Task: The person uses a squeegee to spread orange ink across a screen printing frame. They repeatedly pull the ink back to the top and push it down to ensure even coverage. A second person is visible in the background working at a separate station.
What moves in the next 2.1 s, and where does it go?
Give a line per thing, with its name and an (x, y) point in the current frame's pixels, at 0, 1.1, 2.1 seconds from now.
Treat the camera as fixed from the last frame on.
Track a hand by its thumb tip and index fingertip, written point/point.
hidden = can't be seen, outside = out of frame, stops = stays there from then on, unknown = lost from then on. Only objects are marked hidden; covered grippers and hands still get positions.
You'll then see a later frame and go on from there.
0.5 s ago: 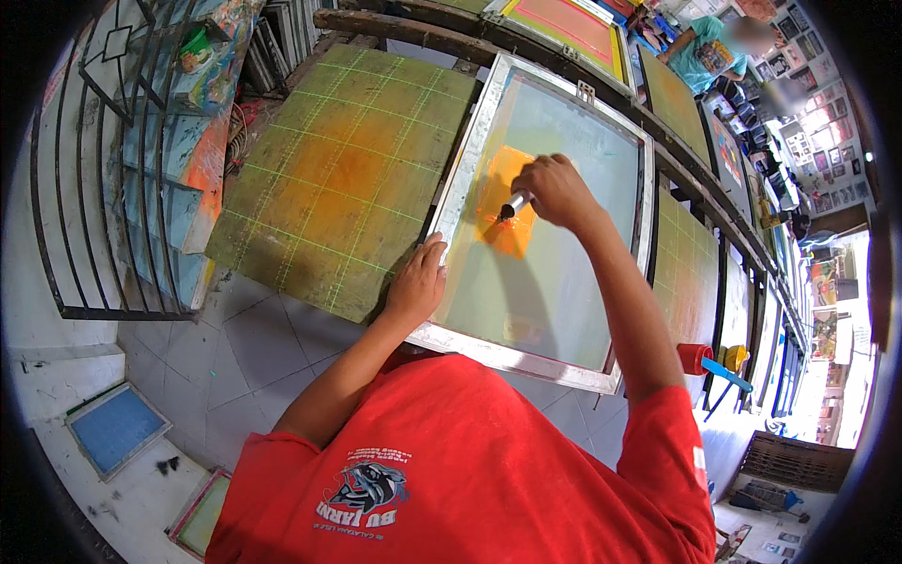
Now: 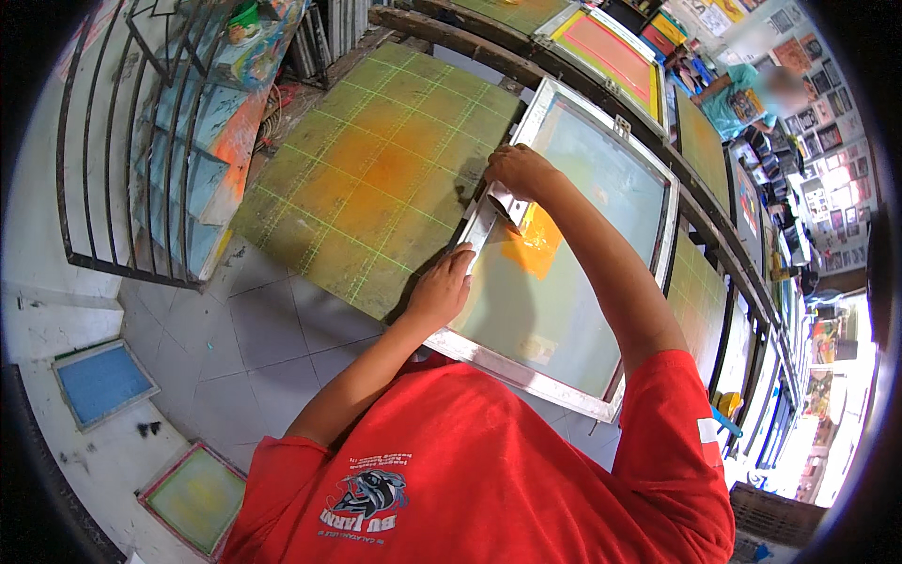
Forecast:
left hand: (468, 279)/(469, 253) (535, 305)/(548, 290) (633, 525)/(618, 527)
right hand: (502, 183)/(494, 181) (643, 393)/(626, 353) (604, 534)/(620, 528)

